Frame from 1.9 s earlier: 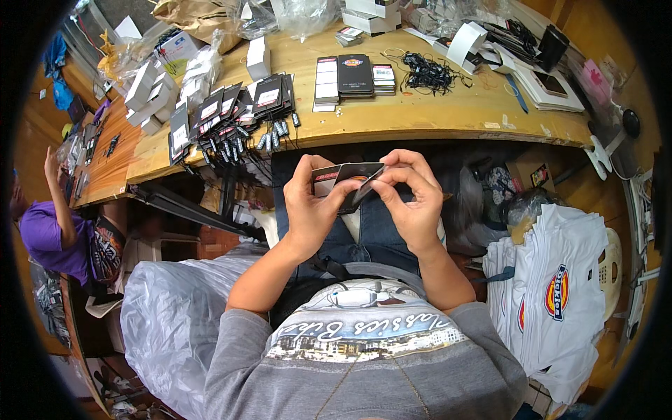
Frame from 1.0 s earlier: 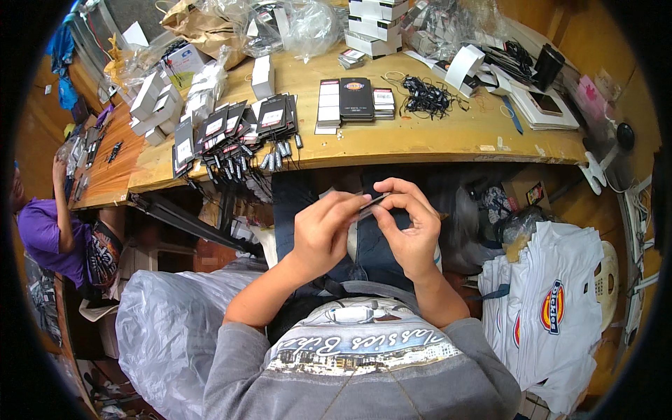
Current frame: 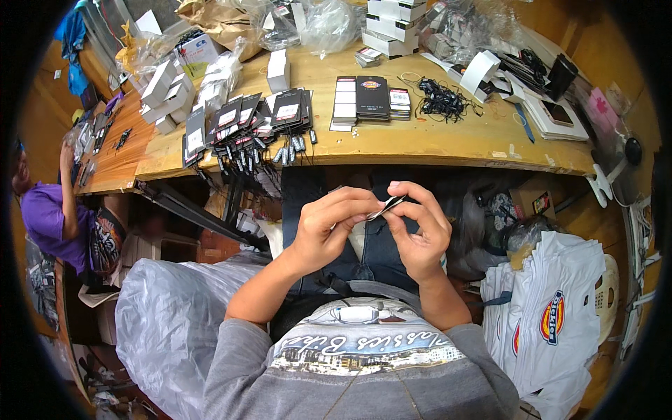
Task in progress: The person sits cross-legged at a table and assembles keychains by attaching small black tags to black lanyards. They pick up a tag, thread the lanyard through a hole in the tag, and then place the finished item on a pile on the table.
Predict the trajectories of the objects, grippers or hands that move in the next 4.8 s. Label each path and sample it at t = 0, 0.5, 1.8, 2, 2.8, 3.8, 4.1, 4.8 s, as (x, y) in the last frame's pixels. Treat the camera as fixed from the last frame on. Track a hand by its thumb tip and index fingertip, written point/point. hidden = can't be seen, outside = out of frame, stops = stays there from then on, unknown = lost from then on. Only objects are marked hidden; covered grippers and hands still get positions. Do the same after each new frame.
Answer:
bundle of black hang tags with barcode label: (384, 208) (364, 237) (372, 232) (367, 222) (356, 228) (362, 239) (360, 239) (392, 263)
black lanyard with plastic seal: hidden hidden (353, 204) (367, 206) (387, 211) (396, 211) (392, 216) (381, 214)
left hand: (362, 213)/(374, 204) (365, 226)/(365, 222) (334, 192)/(340, 182) (344, 195)/(343, 178) (374, 212)/(358, 197) (386, 213)/(379, 183) (387, 217)/(384, 191) (364, 272)/(400, 225)
right hand: (386, 215)/(396, 211) (374, 232)/(380, 219) (384, 226)/(386, 215) (390, 218)/(390, 209) (398, 202)/(392, 201) (402, 201)/(400, 202) (397, 203)/(396, 206) (389, 195)/(390, 197)

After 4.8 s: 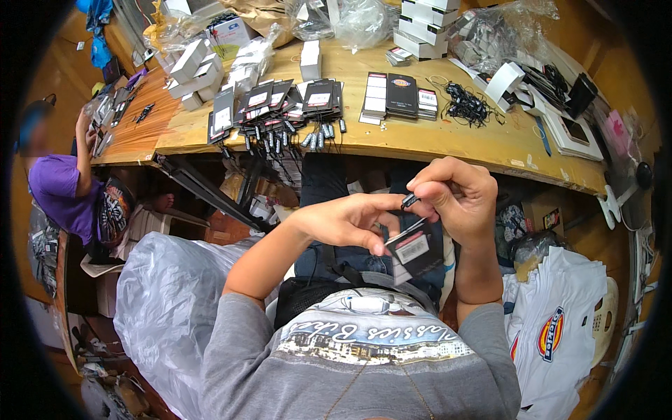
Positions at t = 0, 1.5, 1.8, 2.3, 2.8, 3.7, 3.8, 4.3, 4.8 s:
bundle of black hang tags with barcode label: (414, 250) hidden hidden hidden (324, 96) stops
bundle of black hang tags with barcode label: (401, 92) (396, 89) (394, 64) (407, 71) (401, 87) (393, 137) (393, 140) (392, 148) (398, 150)
left hand: (384, 258)/(422, 217) (372, 98)/(363, 68) (375, 61)/(366, 43) (375, 41)/(372, 40) (394, 64)/(391, 64) (394, 112)/(390, 111) (393, 116)/(390, 114) (393, 126)/(390, 123) (399, 122)/(401, 120)
right hand: (418, 183)/(418, 185) (403, 92)/(401, 73) (407, 61)/(405, 44) (419, 44)/(417, 33) (424, 66)/(423, 57) (441, 77)/(439, 77) (468, 72)/(470, 75) (478, 48)/(479, 51) (486, 52)/(477, 49)

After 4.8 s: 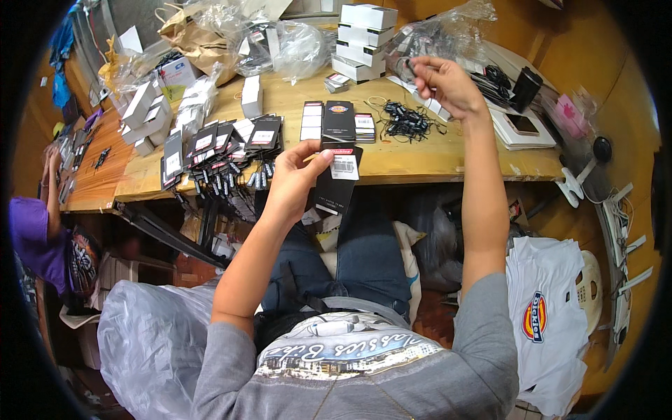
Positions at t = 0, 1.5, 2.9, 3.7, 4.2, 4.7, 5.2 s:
bundle of black hang tags with barcode label: (337, 178) (321, 216) (328, 213) (337, 211) (335, 219) (335, 224) (328, 234)
black lanyard with plastic seal: (411, 68) (353, 204) (354, 198) hidden hidden hidden hidden
left hand: (333, 153)/(335, 150) (318, 198)/(309, 194) (323, 216)/(326, 197) (324, 215)/(334, 199) (323, 220)/(328, 211) (324, 230)/(329, 223) (328, 222)/(324, 210)
right hand: (417, 67)/(408, 65) (367, 198)/(359, 190) (353, 209)/(358, 205) (351, 212)/(359, 209) (344, 223)/(354, 220) (338, 226)/(349, 224) (335, 224)/(344, 220)

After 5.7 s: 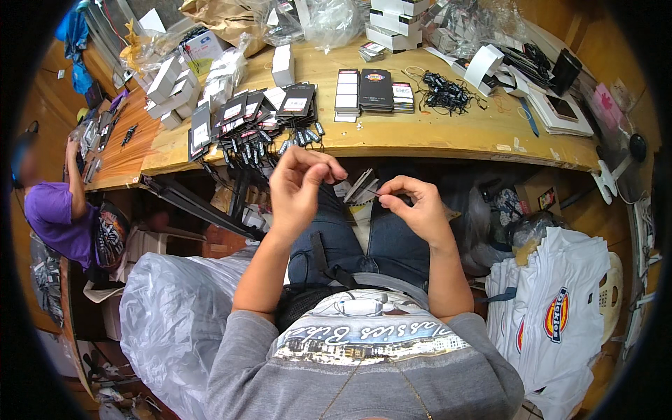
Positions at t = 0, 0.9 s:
bundle of black hang tags with barcode label: (361, 189) (364, 215)
black lanyard with plastic seal: (370, 190) (384, 186)
left hand: (326, 162)/(321, 165) (369, 191)/(364, 163)
right hand: (383, 199)/(381, 190) (395, 184)/(388, 176)

